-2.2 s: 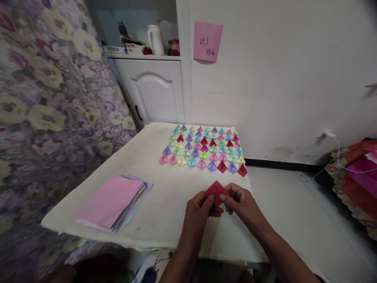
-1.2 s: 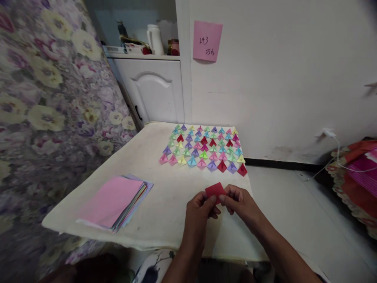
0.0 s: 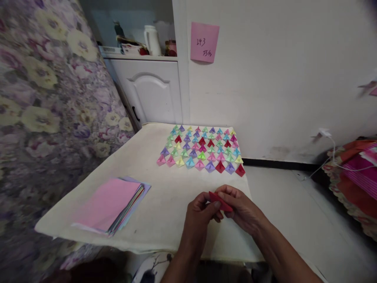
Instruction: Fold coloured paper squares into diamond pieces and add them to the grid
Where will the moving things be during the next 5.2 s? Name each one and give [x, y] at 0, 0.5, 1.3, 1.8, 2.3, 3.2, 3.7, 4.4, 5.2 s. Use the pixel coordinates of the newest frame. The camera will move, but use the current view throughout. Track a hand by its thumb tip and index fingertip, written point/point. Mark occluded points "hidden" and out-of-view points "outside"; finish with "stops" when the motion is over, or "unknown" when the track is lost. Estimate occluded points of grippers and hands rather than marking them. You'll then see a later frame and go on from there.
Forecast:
red origami paper: [221, 202] [219, 202] [212, 196] [212, 195] [214, 196] [214, 198] [216, 193] [216, 195] [216, 198]
left hand: [221, 202]/[219, 205] [220, 202]/[217, 201] [215, 199]/[214, 197] [215, 199]/[213, 198] [218, 200]/[214, 201] [220, 201]/[217, 204] [217, 201]/[217, 194] [215, 200]/[215, 200] [219, 200]/[220, 202]
right hand: [220, 193]/[218, 196] [217, 193]/[213, 189] [216, 195]/[218, 201] [221, 197]/[218, 193] [223, 197]/[220, 196] [221, 204]/[219, 203] [219, 200]/[217, 203] [219, 202]/[217, 204] [219, 195]/[221, 199]

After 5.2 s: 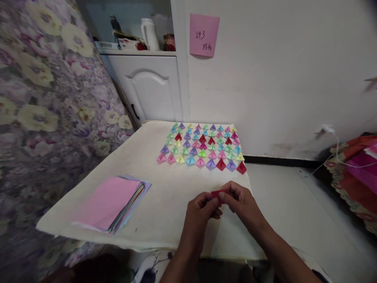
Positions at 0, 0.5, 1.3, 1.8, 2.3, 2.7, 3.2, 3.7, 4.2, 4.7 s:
red origami paper: [217, 196] [216, 196] [215, 195] [213, 192] [208, 191] [206, 189] [216, 195] stops
left hand: [220, 198]/[221, 201] [219, 199]/[219, 203] [218, 198]/[216, 203] [216, 198]/[216, 202] [211, 196]/[212, 198] [207, 192]/[211, 193] [217, 196]/[219, 200] [218, 198]/[219, 201] [217, 198]/[217, 201] [215, 197]/[214, 196]
right hand: [220, 193]/[222, 197] [221, 191]/[220, 193] [222, 194]/[221, 190] [219, 197]/[217, 197] [220, 200]/[209, 197] [222, 199]/[206, 194] [221, 191]/[220, 192] [220, 191]/[221, 196] [221, 192]/[222, 195] [218, 192]/[219, 194]

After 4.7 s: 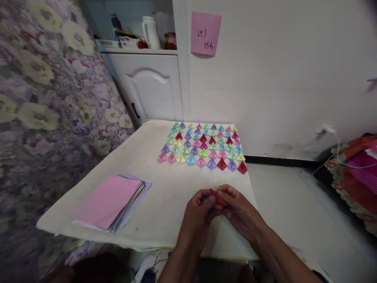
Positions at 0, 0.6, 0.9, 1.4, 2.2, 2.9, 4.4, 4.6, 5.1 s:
left hand: [216, 197]/[215, 196] [217, 197]/[214, 197] [218, 196]/[216, 198] [220, 198]/[219, 195] [217, 196]/[213, 195] [212, 197]/[213, 195] [201, 190]/[204, 194] [210, 194]/[207, 195] [207, 204]/[209, 198]
right hand: [219, 192]/[221, 194] [220, 193]/[218, 191] [217, 197]/[218, 196] [222, 193]/[224, 194] [220, 195]/[222, 196] [218, 198]/[219, 199] [219, 195]/[219, 197] [219, 196]/[218, 197] [218, 199]/[216, 200]

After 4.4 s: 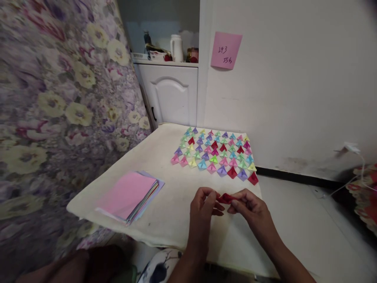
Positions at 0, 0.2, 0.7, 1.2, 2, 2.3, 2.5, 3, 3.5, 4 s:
red origami paper: [226, 199] [228, 200] [225, 206] [222, 208] [227, 199] [226, 197] [224, 198] [224, 199] [223, 203] [221, 202]
left hand: [215, 193]/[217, 197] [223, 198]/[220, 199] [220, 207]/[221, 202] [218, 208]/[220, 204] [215, 199]/[221, 197] [222, 204]/[222, 197] [223, 204]/[223, 200] [224, 205]/[224, 200] [220, 200]/[224, 199] [219, 200]/[222, 198]
right hand: [232, 200]/[231, 202] [232, 201]/[231, 202] [231, 204]/[228, 204] [229, 209]/[226, 210] [236, 200]/[234, 202] [237, 198]/[236, 201] [234, 200]/[233, 204] [232, 202]/[231, 203] [231, 205]/[227, 206] [230, 205]/[224, 199]

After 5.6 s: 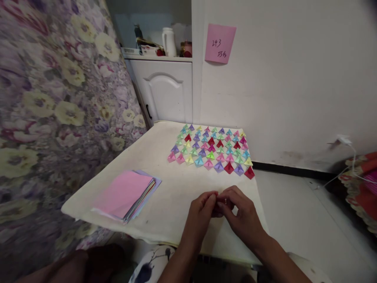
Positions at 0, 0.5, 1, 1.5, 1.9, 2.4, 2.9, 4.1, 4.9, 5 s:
red origami paper: [219, 205] [217, 203] [214, 199] [214, 201] [215, 201] [215, 200] [220, 200] [216, 207] stops
left hand: [218, 195]/[221, 195] [218, 198]/[220, 192] [215, 202]/[217, 190] [214, 201]/[217, 202] [214, 202]/[218, 202] [211, 202]/[215, 201] [214, 203]/[223, 203] [210, 209]/[216, 206] [212, 207]/[217, 210] [212, 207]/[216, 211]
right hand: [223, 203]/[217, 202] [225, 201]/[220, 201] [223, 199]/[217, 200] [223, 201]/[218, 203] [224, 202]/[220, 203] [225, 201]/[224, 200] [227, 200]/[224, 198] [223, 206]/[221, 203] [229, 211]/[224, 212] [228, 210]/[223, 212]

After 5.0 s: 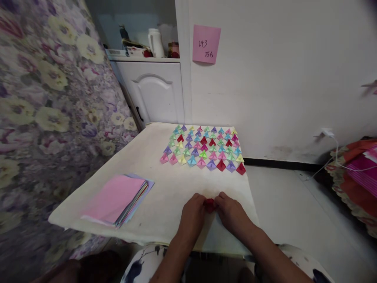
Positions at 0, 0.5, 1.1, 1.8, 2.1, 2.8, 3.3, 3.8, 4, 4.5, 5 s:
left hand: [204, 205]/[209, 208] [204, 206]/[209, 208] [204, 204]/[209, 208] [199, 205]/[204, 197] [200, 207]/[204, 206] [201, 205]/[204, 207] [199, 207]/[203, 206] [201, 206]/[204, 207] [201, 206]/[204, 207] [200, 202]/[204, 200] [210, 204]/[213, 207]
right hand: [221, 207]/[216, 209] [220, 206]/[216, 208] [214, 205]/[214, 206] [215, 204]/[214, 207] [216, 205]/[214, 205] [215, 203]/[214, 207] [218, 205]/[214, 200] [222, 209]/[220, 207] [222, 207]/[221, 207] [230, 204]/[224, 199] [228, 202]/[225, 199]

